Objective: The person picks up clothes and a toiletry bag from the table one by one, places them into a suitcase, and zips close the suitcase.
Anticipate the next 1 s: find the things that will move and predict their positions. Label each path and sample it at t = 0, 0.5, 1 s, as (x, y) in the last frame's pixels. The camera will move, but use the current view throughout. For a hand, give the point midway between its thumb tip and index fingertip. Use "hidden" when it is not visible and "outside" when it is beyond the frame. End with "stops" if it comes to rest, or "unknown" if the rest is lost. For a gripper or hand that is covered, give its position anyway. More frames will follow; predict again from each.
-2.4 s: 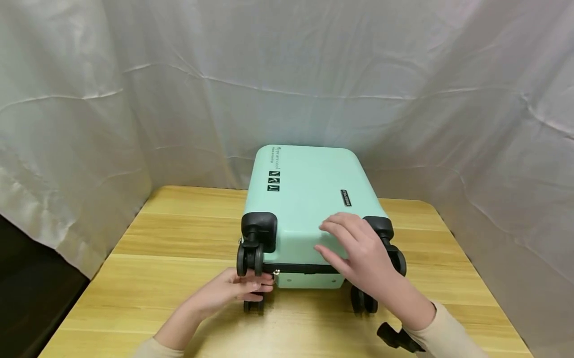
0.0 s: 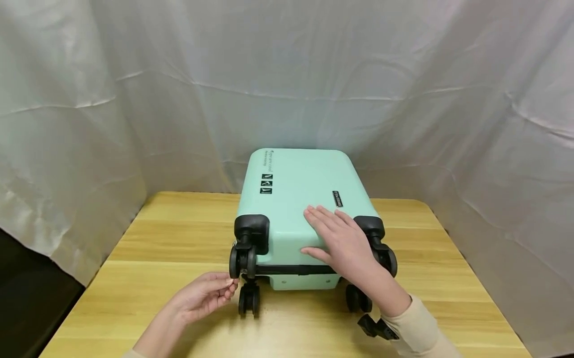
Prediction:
left hand: (237, 283) (227, 278) (225, 268)

